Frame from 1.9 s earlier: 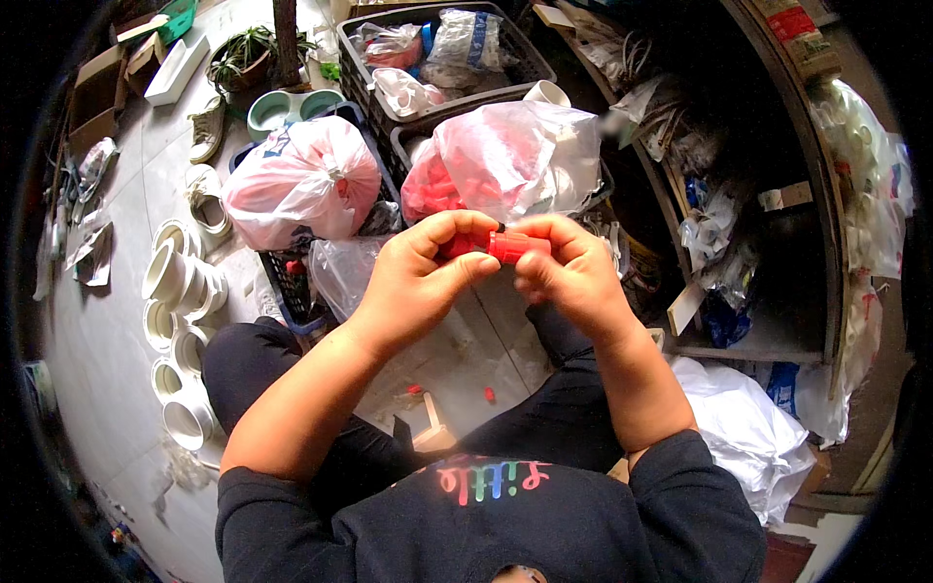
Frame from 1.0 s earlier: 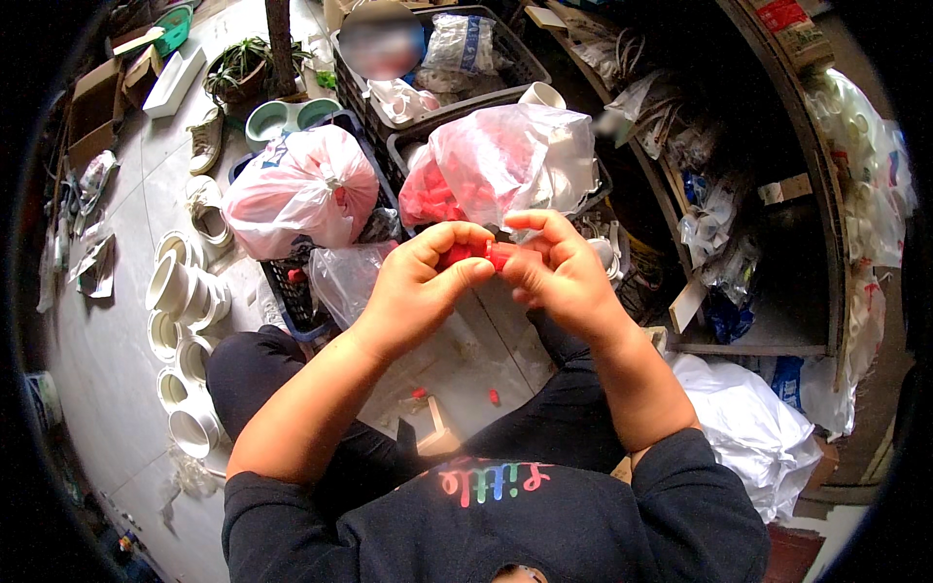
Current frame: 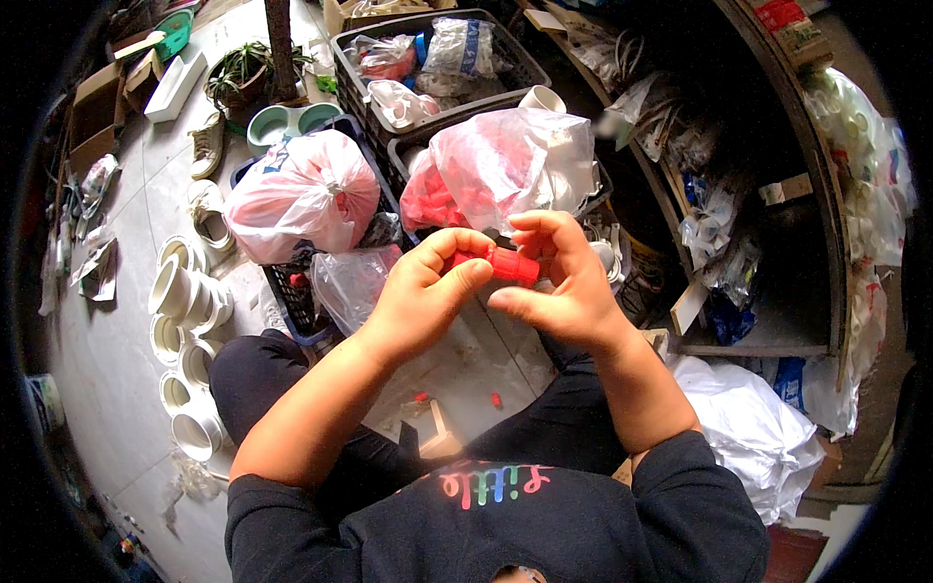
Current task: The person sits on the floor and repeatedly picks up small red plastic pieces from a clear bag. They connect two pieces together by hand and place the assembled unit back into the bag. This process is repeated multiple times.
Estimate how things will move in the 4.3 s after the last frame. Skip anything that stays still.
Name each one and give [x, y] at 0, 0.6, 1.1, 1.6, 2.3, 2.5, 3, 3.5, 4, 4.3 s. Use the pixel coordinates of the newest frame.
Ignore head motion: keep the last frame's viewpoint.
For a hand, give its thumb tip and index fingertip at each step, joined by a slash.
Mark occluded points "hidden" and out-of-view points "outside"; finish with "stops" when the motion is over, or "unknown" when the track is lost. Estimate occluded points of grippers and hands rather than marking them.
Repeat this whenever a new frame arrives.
large clear bag of red connectors: [497, 168] [497, 168] [497, 168] [497, 168] [497, 168] [497, 168] [507, 172] [481, 194] [468, 175] [473, 168]
left hand: [488, 267]/[494, 253] [487, 264]/[494, 250] [487, 268]/[494, 254] [489, 261]/[494, 256] [492, 269]/[496, 258] [495, 280]/[495, 273] [493, 245]/[456, 215] [465, 221]/[457, 216] [409, 162]/[400, 196] [404, 169]/[409, 189]
right hand: [499, 289]/[517, 224] [501, 279]/[517, 228] [498, 286]/[516, 230] [509, 263]/[525, 217] [501, 289]/[509, 245] [509, 297]/[511, 254] [524, 185]/[523, 176] [492, 161]/[482, 152] [484, 202]/[480, 207] [515, 234]/[519, 235]

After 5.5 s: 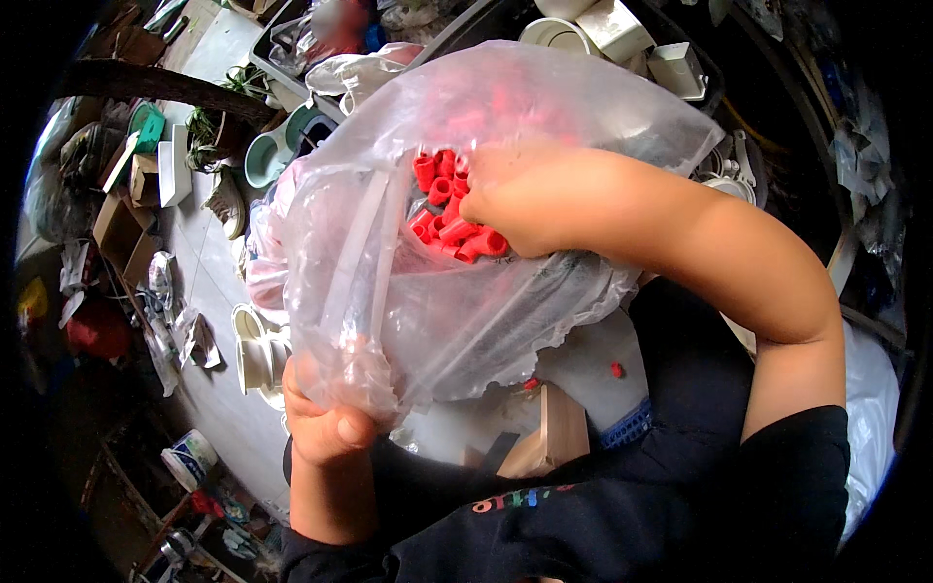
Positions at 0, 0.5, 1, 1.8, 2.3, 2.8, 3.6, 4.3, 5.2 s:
large clear bag of red connectors: [445, 211] [453, 197] [443, 182] [438, 189] [451, 176] [469, 211] [495, 182] stops
red plastic connector: hidden hidden hidden hidden hidden hidden [550, 254] outside [494, 551]
red plastic nut: hidden hidden hidden hidden hidden hidden [331, 384] outside [457, 531]
red plastic connector: hidden hidden hidden hidden hidden hidden [623, 309] outside [562, 579]
red plastic nut: hidden hidden hidden hidden hidden hidden [335, 424] outside hidden
left hand: [346, 442]/[364, 343] [342, 436]/[362, 348] [375, 419]/[377, 390] [379, 417]/[380, 405] [373, 408]/[386, 384] [360, 404]/[387, 344] [298, 389]/[318, 331] outside/[420, 557] [461, 549]/[461, 514]
right hand: [506, 217]/[489, 212] [425, 213]/[416, 195] [390, 227]/[384, 207] [397, 237]/[385, 215] [406, 228]/[387, 204] [512, 182]/[478, 154] [578, 259]/[540, 258] outside [520, 554]/[501, 563]

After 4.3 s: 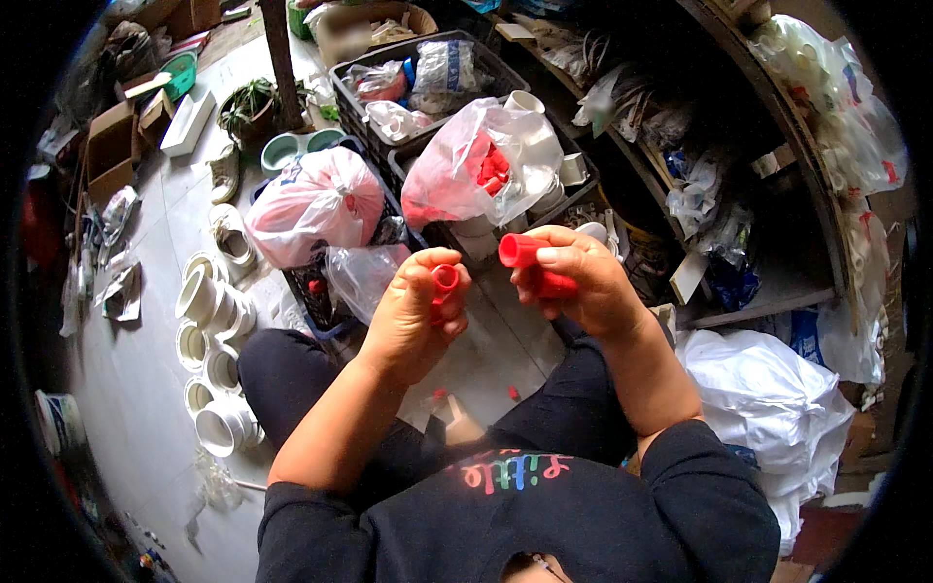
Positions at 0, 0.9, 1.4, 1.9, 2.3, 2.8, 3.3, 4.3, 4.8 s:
red plastic connector: [523, 251] [493, 256] stops
red plastic nut: [445, 277] [466, 257] stops
red plastic connector: [554, 284] [538, 261] [534, 265] [530, 268] [532, 269] [526, 283] [528, 278] [530, 267] [526, 279]
left hand: [418, 265]/[452, 248] [467, 271]/[470, 246] [466, 263]/[473, 252] [472, 270]/[472, 240] [472, 270]/[474, 245] [469, 264]/[471, 242] stops
right hand: [545, 252]/[514, 247] [505, 274]/[504, 242] [513, 264]/[509, 249] [500, 278]/[505, 248] [497, 273]/[502, 224] [501, 261]/[502, 238] [496, 270]/[503, 233] stops

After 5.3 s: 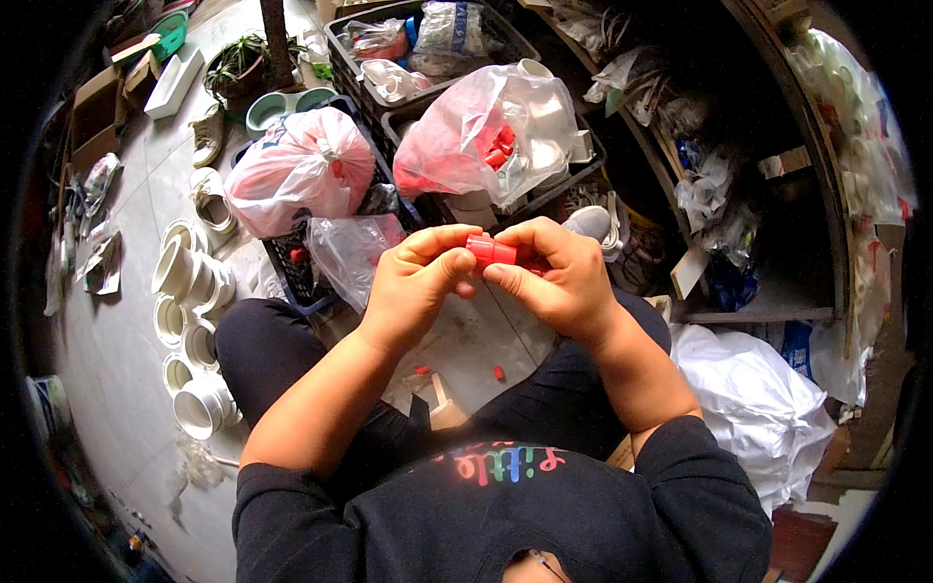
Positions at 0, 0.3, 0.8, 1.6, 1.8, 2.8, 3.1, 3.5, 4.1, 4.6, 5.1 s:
red plastic connector: [534, 267] [549, 229] [566, 182] [513, 225] [495, 241] [467, 239] [494, 240] [497, 235] [493, 232] [500, 233] [496, 240]
red plastic nut: hidden hidden [443, 261] [452, 238] [452, 238] [453, 238] [473, 240] [479, 235] stops
left hand: [468, 253]/[476, 233] [470, 256]/[475, 247] [454, 263]/[451, 241] [445, 238]/[454, 216] [439, 232]/[451, 221] [445, 233]/[456, 223] [470, 252]/[473, 223] [473, 242]/[480, 217] stops
right hand: [494, 269]/[504, 243] [496, 263]/[498, 265] [564, 141]/[549, 144] [515, 239]/[500, 213] [500, 254]/[487, 223] [499, 250]/[487, 226] [510, 231]/[494, 218] [504, 251]/[505, 231] [502, 252]/[499, 209] [495, 250]/[499, 206] [490, 254]/[494, 211]

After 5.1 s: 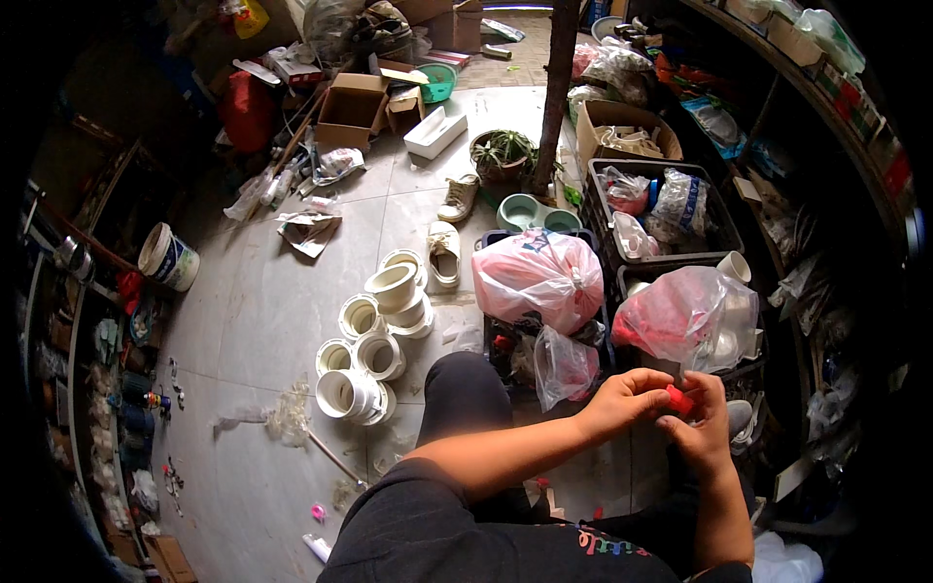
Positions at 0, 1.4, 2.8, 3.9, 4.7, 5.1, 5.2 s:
small clear bag of red nuts: [564, 367] [564, 367] [564, 367] [611, 346] [583, 397] [591, 417] [599, 420]
left hand: [667, 394]/[672, 382] [658, 399]/[663, 390] [584, 331]/[586, 327] [593, 344]/[590, 340] [550, 375]/[570, 385] [609, 451]/[623, 397] [618, 463]/[632, 405]
right hand: [673, 407]/[687, 379] [665, 420]/[678, 393] [716, 333]/[721, 330] [573, 429]/[594, 409] [641, 366]/[633, 366] [663, 383]/[651, 382] [666, 383]/[655, 382]

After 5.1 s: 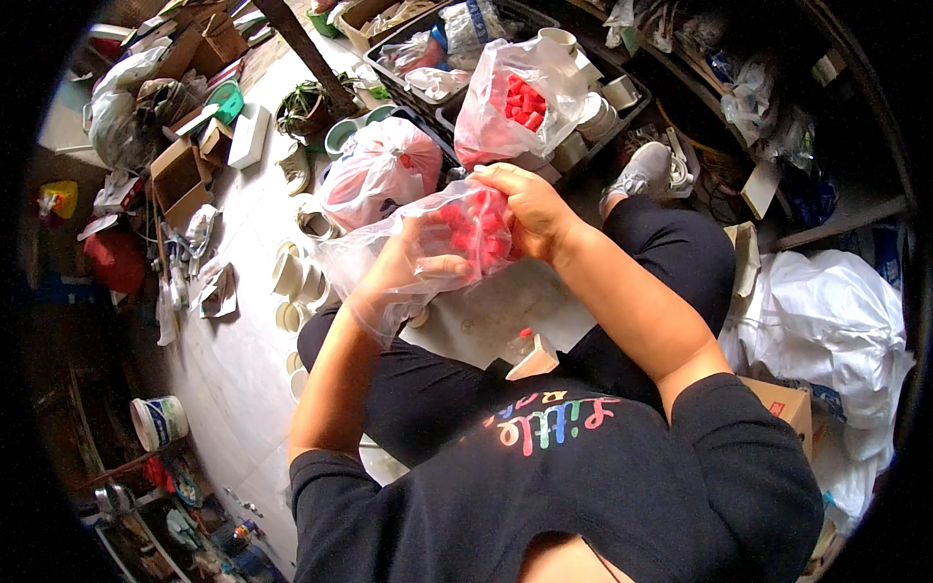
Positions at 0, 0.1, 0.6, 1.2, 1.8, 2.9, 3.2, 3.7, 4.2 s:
small clear bag of red nuts: [433, 245] [438, 243] [460, 250] [437, 231] [413, 220] stops
handful of red plastic nuts: hidden hidden hidden [404, 231] [369, 226] [480, 199] [489, 186] [502, 192] [500, 190]
left hand: [469, 263]/[459, 208] [482, 268]/[471, 208] [485, 254]/[490, 236] [414, 205]/[419, 212] [368, 207]/[375, 213] [461, 161]/[497, 169] [486, 160]/[497, 170] [514, 166]/[522, 178] [503, 161]/[522, 175]
right hand: [480, 168]/[469, 176] [481, 166]/[471, 173] [480, 161]/[469, 171] [488, 170]/[488, 181] [459, 203]/[460, 201] [495, 186]/[493, 165] [525, 179]/[519, 160] [531, 174]/[529, 157] [532, 124]/[532, 125]

